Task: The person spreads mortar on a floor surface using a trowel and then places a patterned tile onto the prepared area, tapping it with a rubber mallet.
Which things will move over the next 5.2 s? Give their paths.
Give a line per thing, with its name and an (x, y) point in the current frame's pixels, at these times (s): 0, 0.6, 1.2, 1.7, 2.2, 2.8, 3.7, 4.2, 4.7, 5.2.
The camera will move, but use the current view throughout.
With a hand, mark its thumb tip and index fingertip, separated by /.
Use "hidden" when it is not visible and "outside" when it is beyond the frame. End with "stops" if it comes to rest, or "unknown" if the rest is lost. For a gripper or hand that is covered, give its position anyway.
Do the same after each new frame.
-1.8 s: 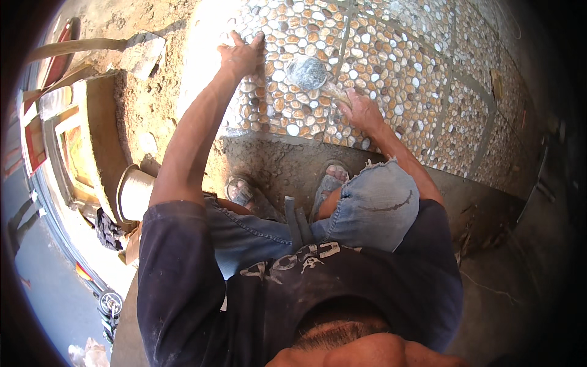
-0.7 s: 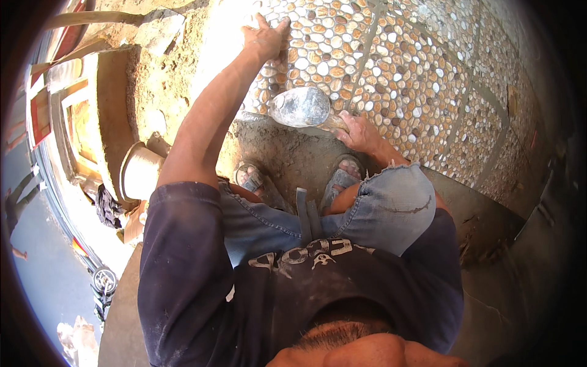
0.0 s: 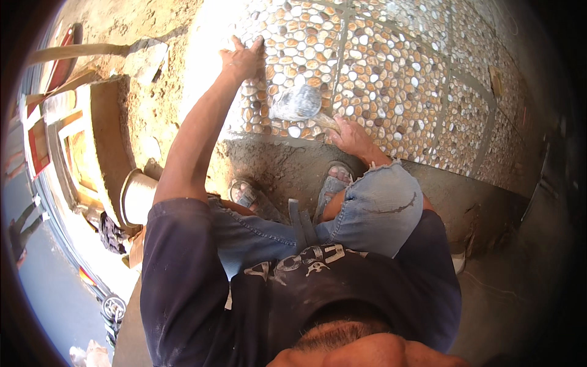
rubber mallet with wooden handle: (308, 110) (414, 85) (408, 87) stops
steel trowel with wooden handle: hidden hidden (393, 214) (409, 173) (197, 150) (221, 141) (198, 139) (220, 161) (221, 153) (246, 149)
left hand: (253, 77)/(263, 40) (255, 70)/(259, 36) (242, 76)/(242, 39) (287, 169)/(269, 138) (376, 268)/(366, 243) (383, 268)/(374, 243) (382, 274)/(371, 246) (398, 275)/(386, 253) stops
right hand: (328, 131)/(335, 117) (408, 117)/(420, 114) (379, 218)/(385, 224) (410, 215)/(419, 203) (220, 176)/(229, 154) (233, 167)/(243, 149) (216, 166)/(227, 150) (247, 181)/(257, 164) (247, 167)/(256, 150) (278, 169)/(284, 154)

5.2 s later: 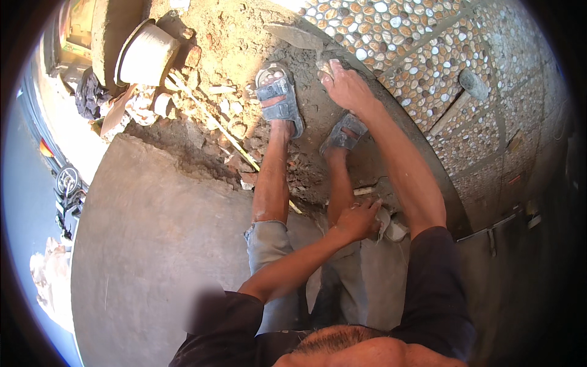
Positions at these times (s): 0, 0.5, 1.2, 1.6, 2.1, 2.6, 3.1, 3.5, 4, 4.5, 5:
steel trowel with wooden handle: (305, 40) (352, 68) (362, 78) (376, 91) (377, 100) (393, 115) (377, 98) (348, 77) (312, 49) outside outside
left hand: (380, 224)/(378, 200) (378, 224)/(375, 199) (371, 223)/(368, 199) (370, 222)/(368, 198) (373, 214)/(370, 190) (375, 228)/(376, 200) (373, 233)/(373, 204) (379, 235)/(380, 208) (389, 230)/(389, 202) (401, 218)/(397, 189) (404, 217)/(400, 188)
right hand: (328, 76)/(337, 65) (363, 102)/(369, 90) (373, 107)/(377, 101) (383, 123)/(387, 116) (380, 128)/(386, 117) (403, 135)/(403, 141) (388, 116)/(388, 125) (355, 88)/(359, 90) (322, 71)/(330, 62) outside outside

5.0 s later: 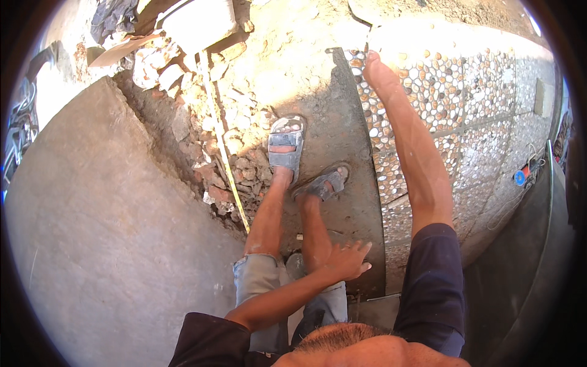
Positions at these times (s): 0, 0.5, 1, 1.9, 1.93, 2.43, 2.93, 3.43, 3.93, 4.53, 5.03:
steel trowel with wooden handle: (366, 18) (333, 111) (326, 102) (319, 58) (318, 59) (372, 26) (340, 20) (327, 29) (318, 75) (326, 62) (342, 95)
left hand: (368, 266)/(367, 243) (363, 270)/(364, 248) (360, 274)/(362, 252) (366, 274)/(367, 251) (367, 274)/(368, 251) (370, 270)/(371, 246) (377, 269)/(378, 244) (378, 270)/(379, 245) (376, 271)/(377, 246) (370, 272)/(372, 248) (364, 273)/(365, 257)
right hand: (369, 56)/(376, 56) (349, 148)/(353, 135) (340, 118)/(347, 111) (332, 67)/(331, 71) (331, 72)/(332, 74) (404, 31)/(398, 26) (364, 21)/(379, 29) (362, 28)/(365, 25) (331, 101)/(339, 93) (335, 73)/(335, 76) (328, 120)/(342, 118)

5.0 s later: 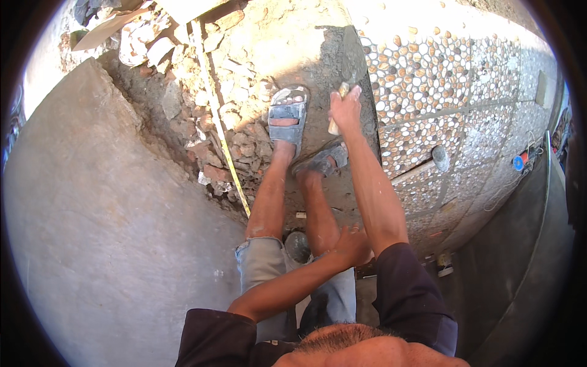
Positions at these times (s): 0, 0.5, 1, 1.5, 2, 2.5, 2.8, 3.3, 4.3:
steel trowel with wooden handle: (350, 66) (354, 78) (341, 47) (342, 63) (371, 137) (373, 136) (371, 135) (358, 162) (324, 114)
left hand: (372, 254)/(372, 237) (367, 256)/(366, 240) (353, 254)/(358, 239) (351, 256)/(349, 241) (351, 254)/(351, 234) (347, 253)/(348, 230) (344, 253)/(343, 232) (340, 251)/(340, 231) (325, 255)/(332, 240)
right hand: (335, 91)/(349, 90) (343, 107)/(357, 101) (332, 65)/(334, 67) (330, 90)/(343, 83) (360, 162)/(367, 156) (363, 161)/(368, 158) (360, 161)/(365, 158) (351, 177)/(350, 179) (302, 105)/(297, 107)

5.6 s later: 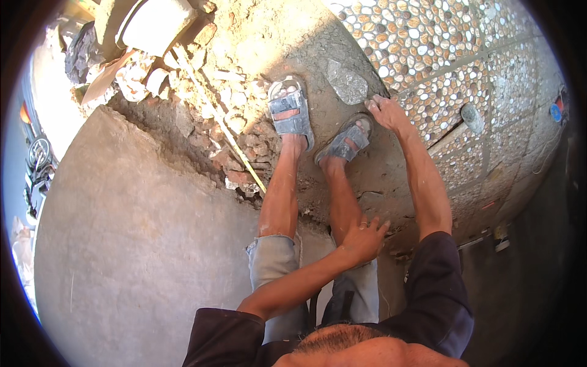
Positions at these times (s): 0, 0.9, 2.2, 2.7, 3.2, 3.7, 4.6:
steel trowel with wooden handle: (350, 86) (325, 50) outside outside outside outside outside
left hand: (379, 244)/(386, 220) (382, 242)/(386, 221) (392, 224)/(399, 192) (402, 224)/(410, 193) (372, 152)/(364, 116) (377, 147)/(370, 107) (375, 179)/(373, 146)
right hand: (370, 102)/(375, 98) (335, 70)/(343, 67) outside outside outside unknown

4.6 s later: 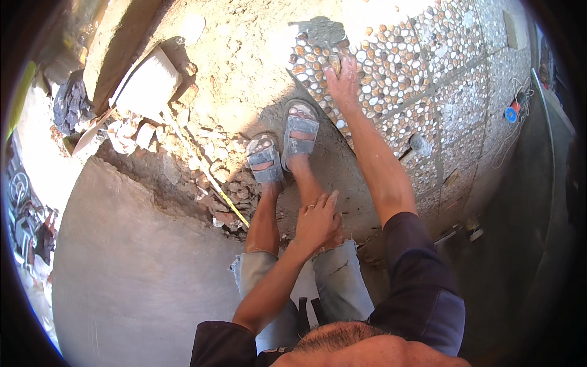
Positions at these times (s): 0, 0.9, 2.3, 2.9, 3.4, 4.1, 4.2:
rubber mallet with wooden handle: (414, 150) (414, 150) (414, 150) (414, 150) (417, 146) (430, 157) (430, 157)
steel trowel with wooden handle: (327, 39) hidden hidden (334, 186) stops
left hand: (337, 216)/(333, 192) (315, 211)/(309, 189) (319, 56)/(342, 43) (313, 54)/(335, 41) (316, 56)/(335, 36) (307, 50)/(330, 36) (306, 44)/(316, 30)
right hand: (327, 70)/(341, 59) (343, 134)/(367, 119) (350, 97)/(359, 75) (405, 153)/(421, 157) (384, 158)/(397, 159) (367, 142)/(371, 140) (366, 136)/(366, 135)

